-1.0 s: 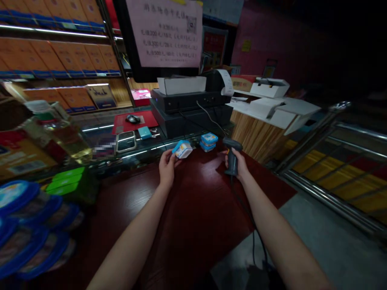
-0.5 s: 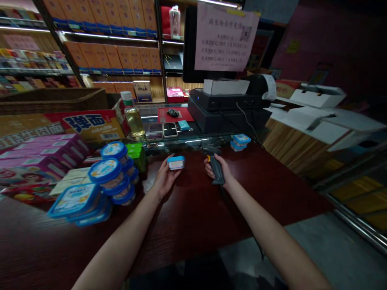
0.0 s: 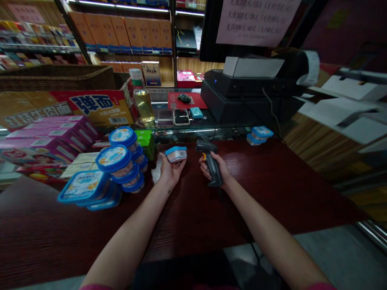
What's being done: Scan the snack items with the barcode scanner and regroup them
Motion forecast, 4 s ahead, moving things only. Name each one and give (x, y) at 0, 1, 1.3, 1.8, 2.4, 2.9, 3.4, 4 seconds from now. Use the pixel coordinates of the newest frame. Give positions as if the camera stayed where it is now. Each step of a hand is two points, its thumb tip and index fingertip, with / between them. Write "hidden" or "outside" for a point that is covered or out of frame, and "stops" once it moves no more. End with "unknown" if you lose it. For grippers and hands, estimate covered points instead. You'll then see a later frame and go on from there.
black barcode scanner: (210, 160) (210, 165) (216, 161) (216, 162) (194, 187) (183, 192) (183, 191) (240, 172)
square blue-lidded snack tub: (177, 154) (178, 154) (183, 155) (184, 167) (89, 248) (63, 216) (73, 205) (69, 207)
left hand: (162, 152)/(174, 148) (165, 148)/(175, 146) (183, 155)/(177, 148) (184, 177)/(181, 167) (85, 265)/(72, 254) (62, 229)/(64, 212) (73, 217)/(73, 200) (184, 209)/(193, 197)
right hand: (209, 151)/(201, 160) (206, 157)/(201, 166) (212, 151)/(206, 160) (213, 152)/(207, 160) (189, 177)/(184, 185) (179, 184)/(175, 190) (181, 181)/(176, 188) (240, 161)/(231, 168)

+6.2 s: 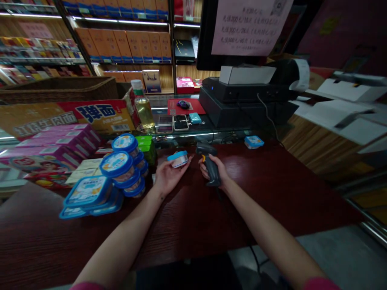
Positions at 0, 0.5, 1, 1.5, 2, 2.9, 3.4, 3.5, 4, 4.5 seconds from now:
black barcode scanner: (210, 162) (210, 168) (210, 168) (196, 178) (158, 206) (153, 200) (226, 173) (241, 171) (279, 162) (279, 158)
square blue-lidded snack tub: (178, 159) (176, 154) (175, 155) (170, 193) (39, 243) (60, 209) (61, 206) stops
left hand: (174, 160)/(180, 151) (171, 154)/(177, 152) (173, 156)/(173, 149) (171, 201)/(169, 180) (55, 253)/(42, 234) (73, 217)/(59, 202) (127, 232)/(121, 218) (167, 217)/(175, 203) (248, 163)/(245, 149) (257, 147)/(254, 138)
right hand: (207, 154)/(200, 162) (207, 160)/(200, 169) (207, 160)/(201, 169) (193, 170)/(188, 177) (156, 194)/(150, 199) (153, 187)/(148, 194) (228, 163)/(220, 168) (244, 161)/(236, 166) (285, 152)/(279, 156) (280, 152)/(274, 156)

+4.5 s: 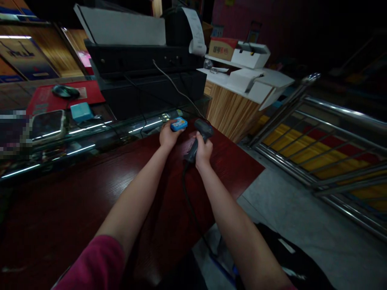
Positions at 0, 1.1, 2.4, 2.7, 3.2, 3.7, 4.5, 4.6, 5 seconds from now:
black barcode scanner: (198, 139) (88, 191) (90, 199) (98, 188) (42, 238) (41, 241) (46, 238) (47, 237) (46, 248)
square blue-lidded snack tub: (178, 125) (47, 193) (51, 186) (59, 203) hidden hidden hidden hidden hidden
left hand: (182, 130)/(177, 122) outside/(28, 185) (2, 196)/(35, 179) (30, 218)/(34, 195) unknown
right hand: (197, 132)/(194, 137) (80, 177)/(76, 193) (74, 193)/(81, 201) (82, 182)/(89, 189) (19, 231)/(30, 238) (17, 234)/(30, 239) (25, 232)/(30, 240) (27, 231)/(31, 240) (26, 239)/(25, 255)

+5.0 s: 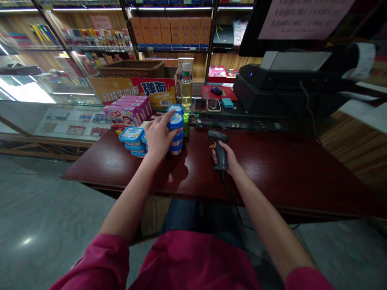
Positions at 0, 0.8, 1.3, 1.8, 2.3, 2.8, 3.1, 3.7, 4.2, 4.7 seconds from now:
black barcode scanner: (220, 149) (236, 151) (235, 152) (265, 149) (310, 152) (313, 152) (303, 152) (217, 143) (217, 146) (228, 144)
round blue-lidded snack cup: (175, 122) (208, 133) (209, 134) (228, 146) (281, 137) (290, 129) stops
round blue-lidded snack cup: (177, 137) (177, 137) (177, 137) (177, 137) (177, 137) (177, 137) (177, 137) (176, 135) (176, 137) (209, 128)
left hand: (182, 128)/(175, 111) (207, 131)/(204, 125) (210, 131)/(202, 123) (231, 152)/(228, 141) (278, 143)/(286, 133) (292, 134)/(295, 126) (268, 150)/(275, 137) (184, 145)/(176, 130) (182, 141)/(182, 134) (210, 130)/(209, 123)
right hand: (218, 141)/(212, 147) (236, 144)/(228, 150) (233, 144)/(226, 151) (266, 140)/(257, 147) (316, 143)/(302, 148) (320, 144)/(304, 147) (306, 145)/(294, 150) (215, 136)/(210, 143) (214, 138)/(209, 146) (226, 136)/(221, 144)

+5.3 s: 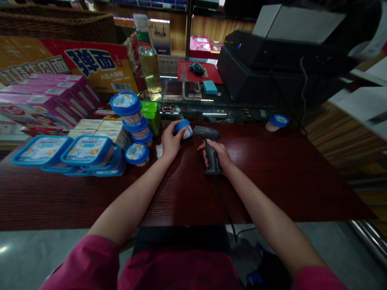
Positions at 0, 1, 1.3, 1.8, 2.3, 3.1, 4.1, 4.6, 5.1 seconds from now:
black barcode scanner: (210, 148) (298, 153) (304, 153) (314, 153) (315, 153) (314, 153) (187, 156) (204, 162) (212, 151)
round blue-lidded snack cup: (184, 130) (251, 144) (285, 139) (293, 111) (291, 111) (294, 113) (290, 114) stops
round blue-lidded snack cup: (138, 155) (138, 155) hidden hidden hidden hidden (139, 154) (165, 148) (179, 130)
left hand: (184, 128)/(184, 121) (247, 151)/(256, 144) (281, 145)/(293, 139) (289, 116)/(302, 109) (286, 116)/(298, 109) (285, 119)/(299, 105) (143, 165)/(146, 149) (163, 156)/(169, 144) (177, 131)/(177, 122)
right hand: (205, 139)/(201, 148) (306, 143)/(289, 148) unknown

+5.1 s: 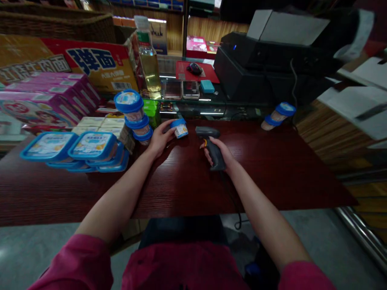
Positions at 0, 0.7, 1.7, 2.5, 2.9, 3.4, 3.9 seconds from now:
black barcode scanner: (212, 147) (212, 147) (220, 145) (311, 154) (310, 154) (310, 155) (224, 147)
round blue-lidded snack cup: (180, 128) (190, 136) (186, 131) (311, 94) (303, 96) (298, 99) (298, 99)
left hand: (177, 129)/(178, 121) (183, 141)/(187, 129) (182, 136)/(182, 125) (300, 99)/(314, 90) (296, 100)/(308, 94) (256, 129)/(271, 117) (151, 113)/(101, 85)
right hand: (209, 136)/(202, 146) (210, 138)/(203, 146) (218, 136)/(210, 144) (324, 146)/(309, 145) (323, 146)/(308, 146) (318, 148)/(308, 150) (222, 138)/(218, 143)

